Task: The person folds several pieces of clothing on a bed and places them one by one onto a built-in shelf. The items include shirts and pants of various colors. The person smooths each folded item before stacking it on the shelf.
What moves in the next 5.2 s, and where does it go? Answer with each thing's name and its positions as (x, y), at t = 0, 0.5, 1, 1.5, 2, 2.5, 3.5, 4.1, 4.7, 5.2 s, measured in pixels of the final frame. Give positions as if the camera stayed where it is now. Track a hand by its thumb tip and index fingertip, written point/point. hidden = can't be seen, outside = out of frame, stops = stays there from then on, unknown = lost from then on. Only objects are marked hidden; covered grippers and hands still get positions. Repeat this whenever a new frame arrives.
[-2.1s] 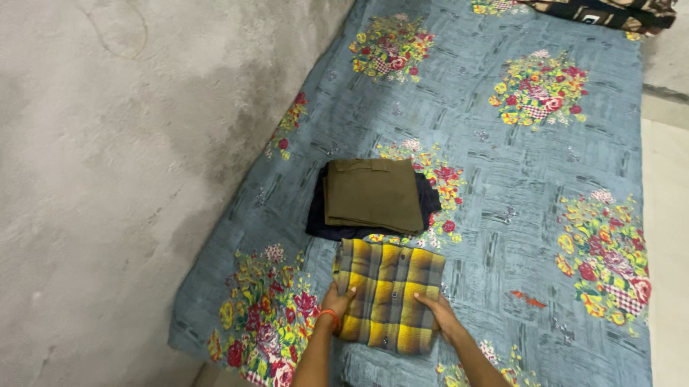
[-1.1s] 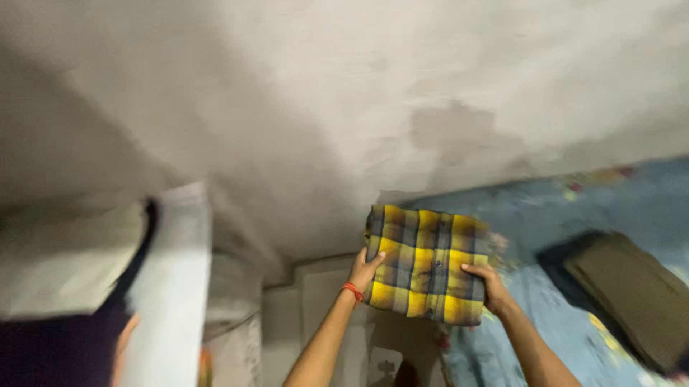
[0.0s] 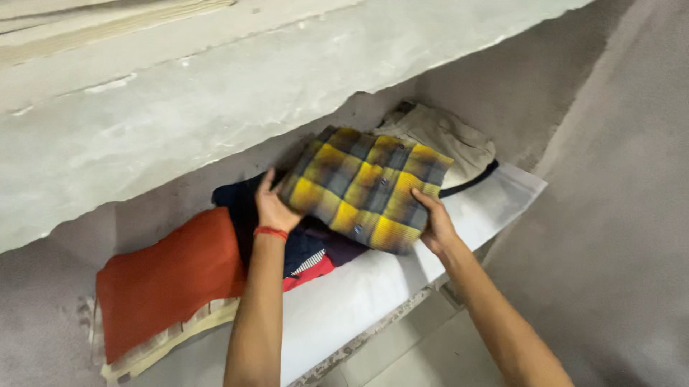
yellow and grey plaid shirt: (366, 188) (353, 184) (361, 186) (363, 183) (361, 182) (367, 197) stops
left hand: (272, 169)/(301, 165) (299, 181)/(292, 171) (305, 177)/(289, 160) (351, 169)/(330, 149) (354, 181)/(338, 164) (365, 185)/(347, 167) (628, 376)/(632, 342) outside outside outside
right hand: (415, 191)/(406, 189) (370, 203)/(368, 199) (377, 218)/(389, 203) (378, 218)/(416, 188) (360, 229)/(386, 200) (378, 227)/(397, 199) outside outside outside outside

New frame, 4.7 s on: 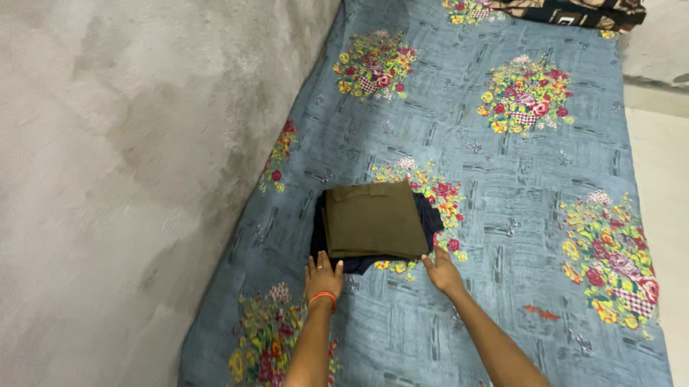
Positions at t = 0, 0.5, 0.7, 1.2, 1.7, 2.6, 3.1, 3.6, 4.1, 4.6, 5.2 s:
olive green folded pants: (374, 220) (371, 242) (373, 240) (377, 248) (345, 258) outside outside hidden hidden hidden hidden
left hand: (341, 261)/(321, 250) (351, 254)/(317, 249) (350, 249)/(321, 249) (346, 256)/(337, 252) (308, 283)/(302, 275) outside unknown
right hand: (422, 253)/(437, 242) (407, 251)/(425, 241) (408, 242)/(415, 236) (414, 262)/(418, 248) (384, 226)/(372, 231) outside outside outside unknown

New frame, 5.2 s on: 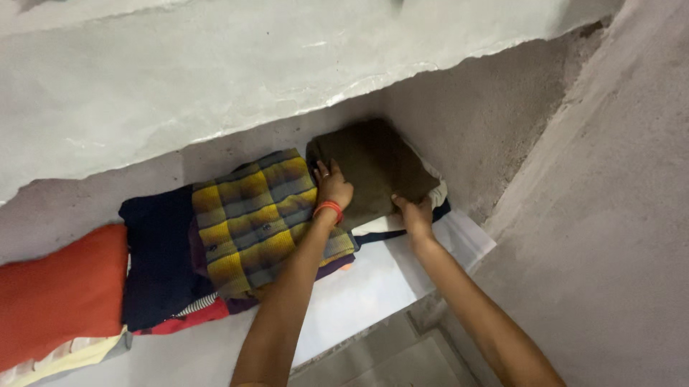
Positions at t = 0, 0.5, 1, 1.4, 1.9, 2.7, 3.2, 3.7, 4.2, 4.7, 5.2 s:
left hand: (346, 182)/(331, 158) (368, 190)/(350, 168) (366, 190)/(349, 169) (366, 193)/(348, 174) (369, 229)/(353, 201) outside/(483, 383) outside outside outside outside outside
right hand: (394, 198)/(419, 193) (375, 189)/(384, 167) (373, 191)/(382, 170) (373, 193)/(381, 171) (376, 223)/(384, 197) outside outside outside outside outside outside

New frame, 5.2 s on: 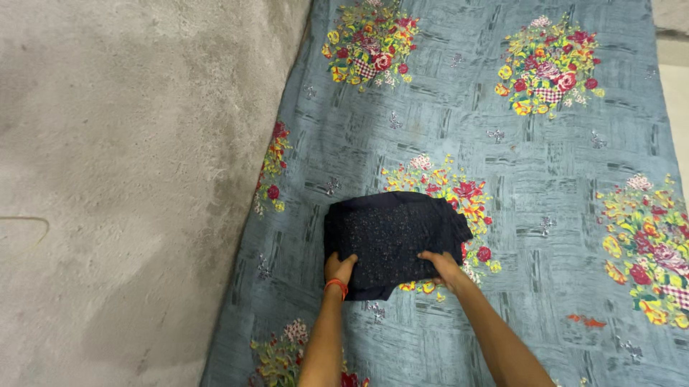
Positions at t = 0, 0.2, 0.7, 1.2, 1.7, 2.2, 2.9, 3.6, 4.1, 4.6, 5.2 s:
dark speckled folded garment: (388, 246) (388, 253) (401, 269) (373, 261) (311, 305) outside outside outside hidden hidden outside
left hand: (354, 258)/(341, 251) (353, 265)/(351, 256) (366, 268)/(361, 256) (331, 278)/(319, 263) (268, 350)/(258, 329) outside outside unknown
right hand: (417, 254)/(425, 260) (424, 265)/(433, 259) (435, 288)/(432, 270) (415, 281)/(410, 259) (357, 313)/(346, 280) outside outside outside outside unknown

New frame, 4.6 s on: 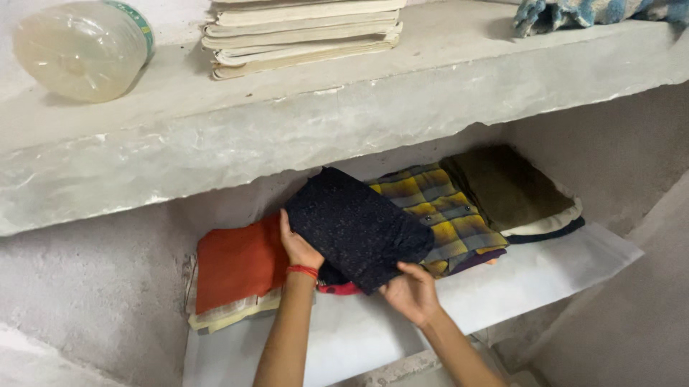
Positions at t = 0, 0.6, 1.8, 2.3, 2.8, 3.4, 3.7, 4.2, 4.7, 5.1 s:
dark speckled folded garment: (356, 228) (354, 231) (337, 227) stops
left hand: (281, 210)/(309, 196) (314, 202)/(320, 203) (377, 205)/(364, 190) (403, 219)/(392, 204) (409, 225)/(397, 210) (396, 229)/(385, 210) (303, 274)/(296, 267) (232, 299)/(199, 305) (239, 296)/(209, 307) (227, 293)/(225, 296)
right hand: (399, 265)/(378, 247) (374, 252)/(368, 258) (366, 236)/(372, 214) (485, 230)/(506, 237) (467, 224)/(493, 241) (469, 225)/(490, 233) (399, 292)/(395, 286) (308, 295)/(305, 280) (295, 292)/(303, 279) (296, 290)/(302, 278)

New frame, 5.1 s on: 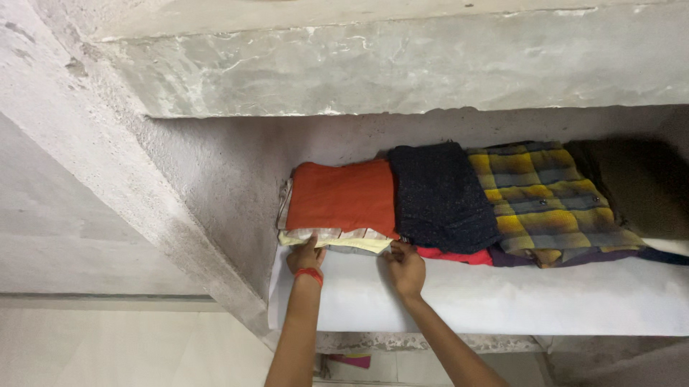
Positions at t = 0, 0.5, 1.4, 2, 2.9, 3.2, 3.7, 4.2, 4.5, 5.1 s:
left hand: (314, 235)/(311, 238) (311, 238)/(306, 250) (429, 268)/(424, 223) (425, 261)/(428, 227) (503, 191)/(503, 226) (490, 182)/(492, 218) (498, 204)/(498, 240) (498, 200)/(498, 236) (496, 205)/(495, 240) (495, 205)/(494, 240)
right hand: (386, 253)/(392, 243) (387, 257)/(392, 247) (458, 266)/(446, 226) (452, 247)/(441, 221) (575, 183)/(536, 221) (576, 185)/(554, 229) (569, 203)/(554, 240) (574, 213)/(556, 251) (565, 213)/(552, 251) (563, 214)/(552, 253)

